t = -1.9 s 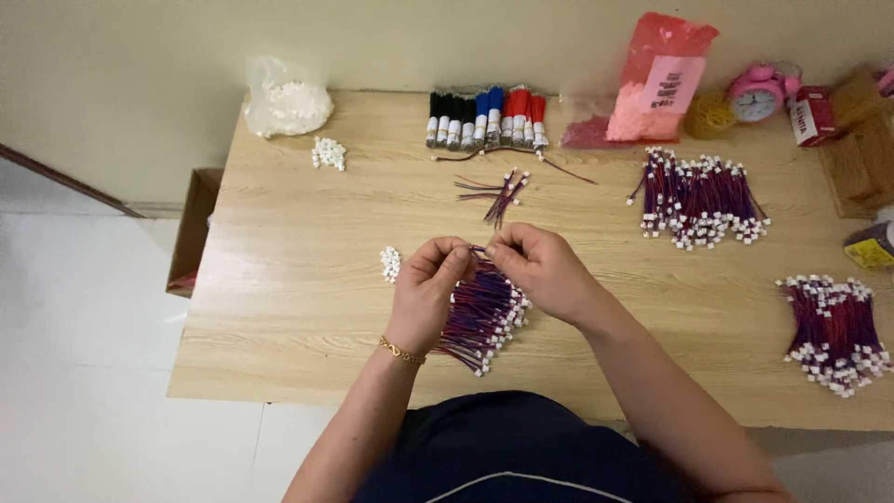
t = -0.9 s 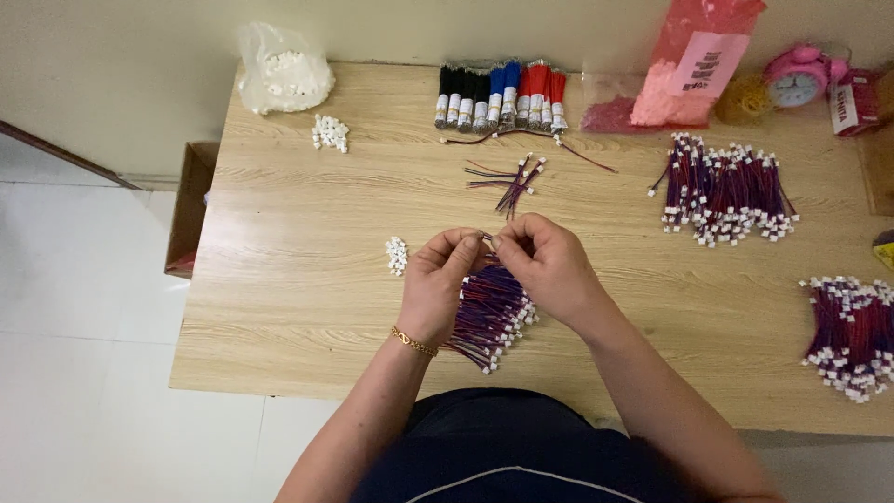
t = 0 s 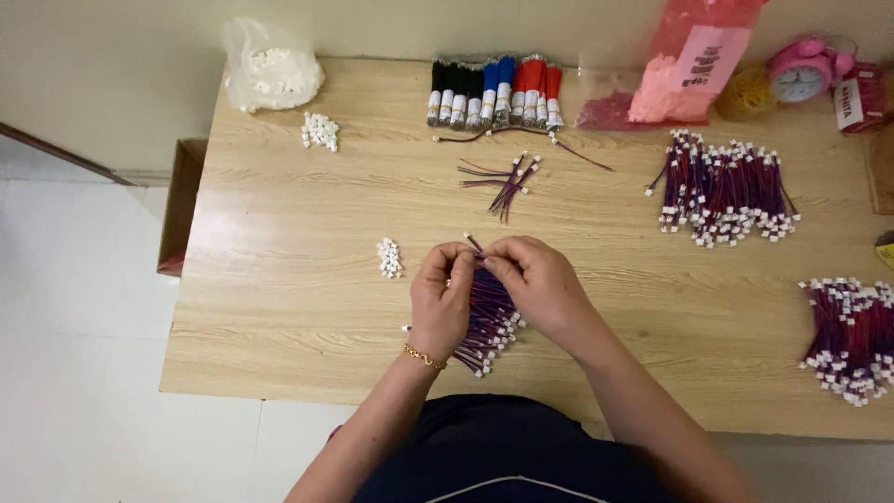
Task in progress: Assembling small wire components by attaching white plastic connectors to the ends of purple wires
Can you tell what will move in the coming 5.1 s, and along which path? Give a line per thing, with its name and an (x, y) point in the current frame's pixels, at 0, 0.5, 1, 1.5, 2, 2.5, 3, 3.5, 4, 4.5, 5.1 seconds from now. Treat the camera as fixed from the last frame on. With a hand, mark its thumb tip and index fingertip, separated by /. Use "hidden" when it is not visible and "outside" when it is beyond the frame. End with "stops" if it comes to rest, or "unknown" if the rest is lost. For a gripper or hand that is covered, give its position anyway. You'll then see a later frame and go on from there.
purple wire set with white plug: (479, 257) (468, 287) (473, 277) (478, 264) (485, 267) (497, 253) stops
small white plastic connector: hidden hidden hidden hidden (465, 258) (477, 247) (493, 249) stops
left hand: (466, 251)/(473, 254) (455, 292)/(453, 283) (407, 280)/(395, 277) (430, 266)/(428, 259) (456, 259)/(464, 252) (468, 246)/(476, 239) (483, 246)/(494, 239) (482, 250)/(492, 242) (478, 249)/(488, 240) (480, 251)/(489, 241) (486, 251)/(491, 242)
right hand: (487, 256)/(486, 256) (475, 293)/(480, 292) (481, 283)/(482, 286) (488, 270)/(490, 274) (495, 270)/(497, 274) (507, 258)/(511, 262) (512, 256)/(520, 264) (507, 257)/(517, 262) (504, 256)/(512, 261) stops

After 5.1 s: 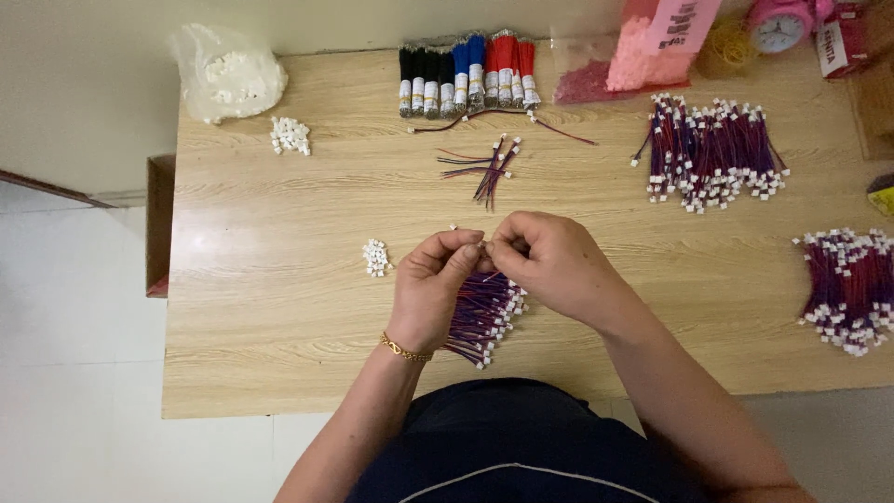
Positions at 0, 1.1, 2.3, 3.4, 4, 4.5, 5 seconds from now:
purple wire set with white plug: (475, 170) (475, 170) (475, 170) (476, 171) (507, 202) (503, 224) (484, 236)
small white plastic connector: (482, 245) (473, 239) (478, 236) (448, 238) hidden hidden hidden
left hand: (474, 247)/(479, 237) (461, 233)/(468, 225) (467, 238)/(475, 229) (445, 252)/(442, 234) (508, 204)/(515, 205) (475, 239)/(482, 237) (466, 245)/(472, 245)
right hand: (493, 250)/(498, 257) (484, 242)/(481, 237) (489, 236)/(504, 240) (504, 183)/(511, 173) (516, 205)/(520, 210) (530, 216)/(533, 200) (481, 239)/(477, 231)

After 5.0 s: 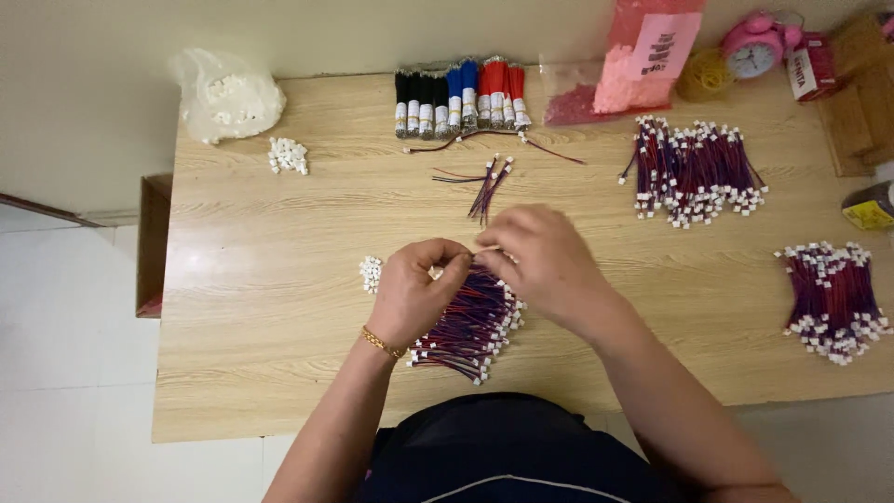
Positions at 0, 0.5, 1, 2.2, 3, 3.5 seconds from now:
purple wire set with white plug: (483, 250) (470, 250) (464, 247) (463, 277) (477, 269) (480, 266)
left hand: (467, 259)/(471, 259) (450, 250)/(458, 247) (454, 250)/(459, 252) (391, 288)/(388, 285) (453, 265)/(461, 260) (461, 274)/(468, 272)
right hand: (481, 252)/(477, 245) (482, 249)/(488, 253) (481, 241)/(476, 246) (470, 279)/(471, 284) (481, 274)/(488, 279) (487, 273)/(492, 280)

